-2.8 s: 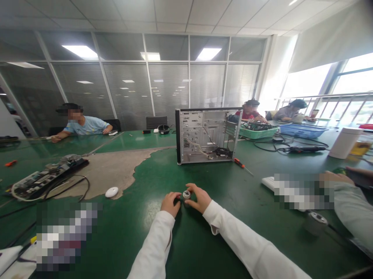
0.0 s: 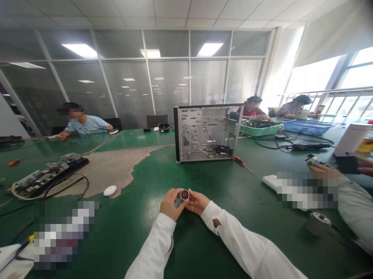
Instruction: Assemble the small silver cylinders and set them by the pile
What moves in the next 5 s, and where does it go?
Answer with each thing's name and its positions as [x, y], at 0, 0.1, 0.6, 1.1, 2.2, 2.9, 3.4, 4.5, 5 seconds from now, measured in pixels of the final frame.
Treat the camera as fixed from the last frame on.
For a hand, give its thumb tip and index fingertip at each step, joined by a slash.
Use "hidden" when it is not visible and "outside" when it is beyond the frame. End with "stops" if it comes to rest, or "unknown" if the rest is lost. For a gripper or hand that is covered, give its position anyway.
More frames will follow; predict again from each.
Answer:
small silver cylinder: [184, 195] [184, 195] [179, 193] [179, 193] [183, 196] [185, 197] [187, 203] [183, 199] [184, 200]
left hand: [186, 200]/[184, 192] [186, 199]/[183, 192] [181, 194]/[176, 188] [178, 193]/[174, 190] [182, 195]/[180, 194] [188, 206]/[187, 198] [187, 204]/[187, 196] [180, 196]/[184, 191] [183, 196]/[180, 190]
right hand: [189, 189]/[186, 195] [189, 190]/[185, 196] [187, 200]/[187, 196] [187, 196]/[188, 194] [189, 195]/[187, 188] [185, 201]/[185, 190] [187, 195]/[183, 193] [185, 207]/[183, 191] [183, 213]/[184, 189]

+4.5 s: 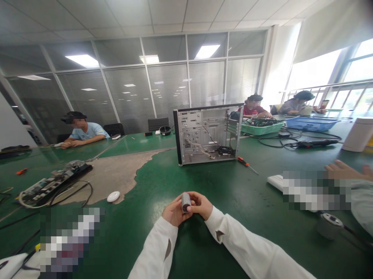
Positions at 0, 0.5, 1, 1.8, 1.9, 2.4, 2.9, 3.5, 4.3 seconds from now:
tiny dark metal insert: hidden hidden hidden hidden [189, 196] [192, 186] [196, 201] stops
left hand: [183, 200]/[187, 194] [186, 200]/[183, 194] [189, 206]/[183, 191] [189, 210]/[186, 202] [189, 210]/[186, 202] [189, 210]/[186, 201] [187, 209]/[183, 199] stops
right hand: [188, 211]/[186, 195] [187, 217]/[187, 192] [190, 207]/[186, 196] [190, 203]/[186, 195] [190, 201]/[186, 196] [194, 190]/[192, 188] [207, 196]/[201, 191] stops

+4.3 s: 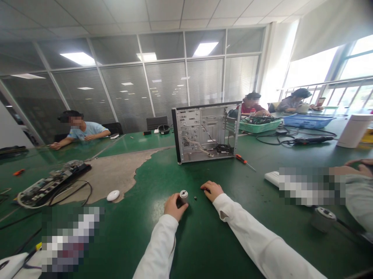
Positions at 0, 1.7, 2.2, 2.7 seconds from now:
small silver cylinder: [184, 198] [279, 232] [317, 215] [300, 207]
left hand: [186, 206]/[183, 197] [184, 205]/[187, 205] stops
right hand: [206, 192]/[201, 190] [275, 238]/[272, 219] [320, 224]/[326, 212] [292, 216]/[298, 200]

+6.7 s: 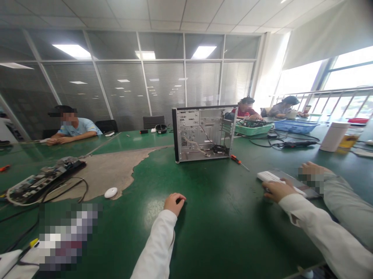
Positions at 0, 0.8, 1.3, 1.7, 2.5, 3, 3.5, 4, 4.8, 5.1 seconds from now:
small silver cylinder: hidden [179, 194] [181, 192] [183, 191] [184, 188] [183, 187] [183, 190] [185, 191] [183, 193] [183, 193]
left hand: [182, 200]/[185, 201] [181, 201]/[179, 190] [181, 199]/[180, 192] [184, 197]/[182, 192] [185, 197]/[182, 193] [182, 194]/[181, 194] [182, 193]/[182, 200] [183, 198]/[182, 196] [185, 197]/[185, 189] [185, 198]/[184, 191]
right hand: [266, 191]/[264, 189] [184, 200]/[181, 186] [183, 197]/[180, 188] [185, 193]/[186, 184] [187, 187]/[189, 182] [188, 189]/[188, 182] [187, 190]/[188, 185] [189, 187]/[187, 187] [187, 190]/[184, 194] [187, 191]/[182, 195]

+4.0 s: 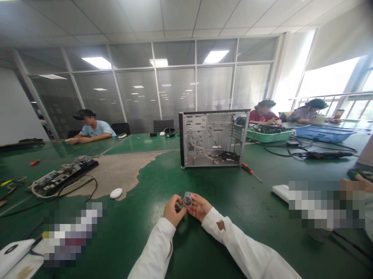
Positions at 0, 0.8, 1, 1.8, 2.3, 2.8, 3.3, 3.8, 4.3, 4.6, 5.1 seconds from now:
small silver cylinder: [188, 199] [185, 201] [185, 201] [180, 199] [178, 200] [184, 205] stops
left hand: [185, 207]/[184, 205] [187, 207]/[187, 197] [187, 207]/[187, 199] [182, 199]/[179, 195] [181, 198]/[175, 199] [189, 210]/[181, 204] [190, 213]/[184, 206] [187, 210]/[185, 203] [188, 212]/[186, 204] [189, 211]/[186, 204] [187, 210]/[186, 201]
right hand: [192, 195]/[190, 195] [190, 198]/[186, 202] [190, 199]/[185, 204] [186, 208]/[186, 204] [189, 202]/[190, 203] [191, 199]/[193, 200] [188, 202]/[189, 202] [190, 204]/[189, 198] [191, 206]/[189, 199] [191, 204]/[189, 200] [204, 187]/[205, 194]

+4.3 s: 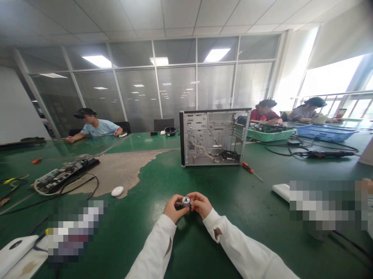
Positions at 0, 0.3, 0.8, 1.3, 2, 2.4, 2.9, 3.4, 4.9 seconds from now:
tiny dark metal insert: hidden hidden hidden hidden [197, 189] [197, 199] stops
right hand: [191, 203]/[189, 198] [191, 202]/[189, 198] [205, 185]/[206, 192] [191, 197]/[191, 197] [198, 191]/[197, 190] [199, 202]/[197, 198] [211, 197]/[205, 193] [211, 197]/[205, 193] [211, 193]/[208, 189]

